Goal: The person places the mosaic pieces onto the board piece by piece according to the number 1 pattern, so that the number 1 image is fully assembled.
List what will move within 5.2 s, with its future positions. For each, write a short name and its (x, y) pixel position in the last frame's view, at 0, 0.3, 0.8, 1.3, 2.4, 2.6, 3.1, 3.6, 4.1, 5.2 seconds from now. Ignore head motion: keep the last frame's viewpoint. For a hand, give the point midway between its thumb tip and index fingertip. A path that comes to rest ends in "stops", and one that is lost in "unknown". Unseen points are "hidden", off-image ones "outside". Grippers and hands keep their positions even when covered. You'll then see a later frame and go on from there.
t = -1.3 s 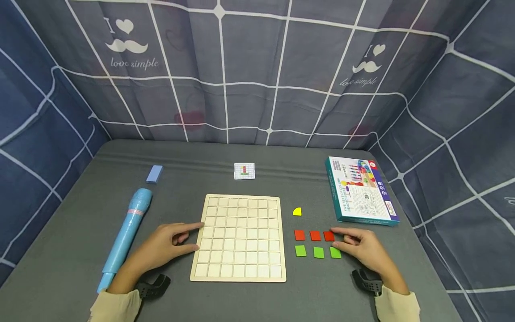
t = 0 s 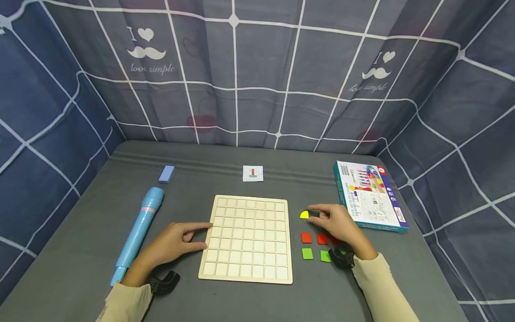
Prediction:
yellow quarter-circle mosaic piece: (304, 215) (304, 215) (304, 215) (305, 215) (277, 199) (272, 189) (256, 189) (248, 197) (240, 210) (241, 213)
right hand: (306, 217) (305, 217) (304, 217) (306, 217) (277, 199) (272, 191) (255, 191) (245, 201) (238, 212) (239, 214)

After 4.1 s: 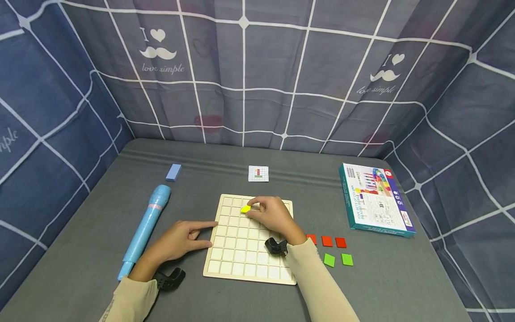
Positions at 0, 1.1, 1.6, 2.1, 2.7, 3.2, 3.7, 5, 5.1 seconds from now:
right hand: (243, 211) (244, 213) (245, 213) (251, 207) (294, 220) (312, 238) (315, 243) stops

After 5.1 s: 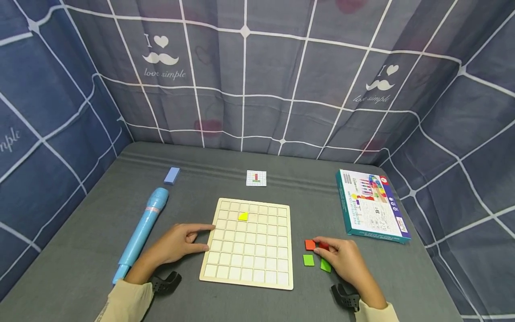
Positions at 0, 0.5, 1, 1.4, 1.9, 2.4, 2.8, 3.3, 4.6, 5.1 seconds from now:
red square mosaic piece: (310, 244) (307, 239) (296, 231) (282, 232) (270, 226) (261, 219) (256, 217) stops
right hand: (313, 249) (309, 242) (297, 235) (283, 235) (271, 228) (263, 220) (258, 218) stops

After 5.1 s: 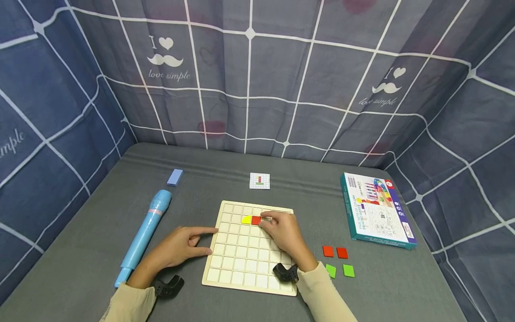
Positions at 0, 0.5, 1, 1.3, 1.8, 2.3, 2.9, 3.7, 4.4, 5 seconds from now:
right hand: (257, 221) (270, 216) (292, 221) (314, 224) (330, 248) stops

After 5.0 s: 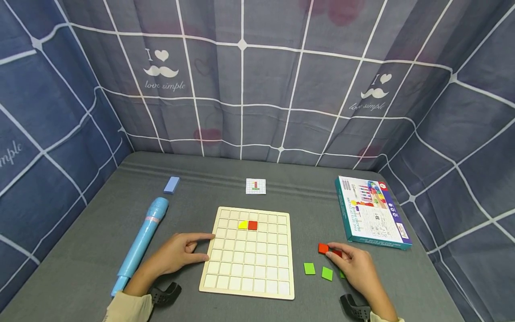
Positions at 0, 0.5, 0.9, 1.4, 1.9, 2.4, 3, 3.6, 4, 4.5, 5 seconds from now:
red square mosaic piece: (323, 249) (320, 248) (319, 245) (307, 243) (295, 245) (282, 243) (268, 239) (261, 234) (253, 232) stops
right hand: (326, 253) (324, 252) (322, 251) (310, 247) (297, 251) (284, 247) (269, 242) (262, 237) (254, 234) stops

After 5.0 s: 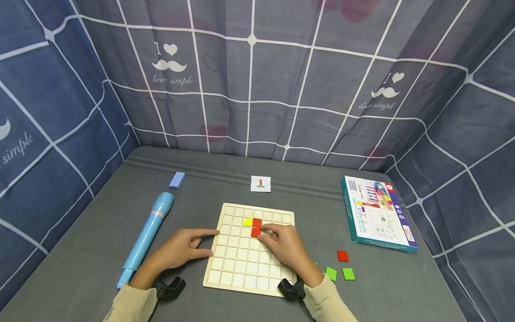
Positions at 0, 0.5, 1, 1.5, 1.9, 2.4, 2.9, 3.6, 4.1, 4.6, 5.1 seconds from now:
right hand: (256, 235) (256, 235) (260, 238) (274, 233) (308, 242) (345, 254) (349, 258) (344, 259) stops

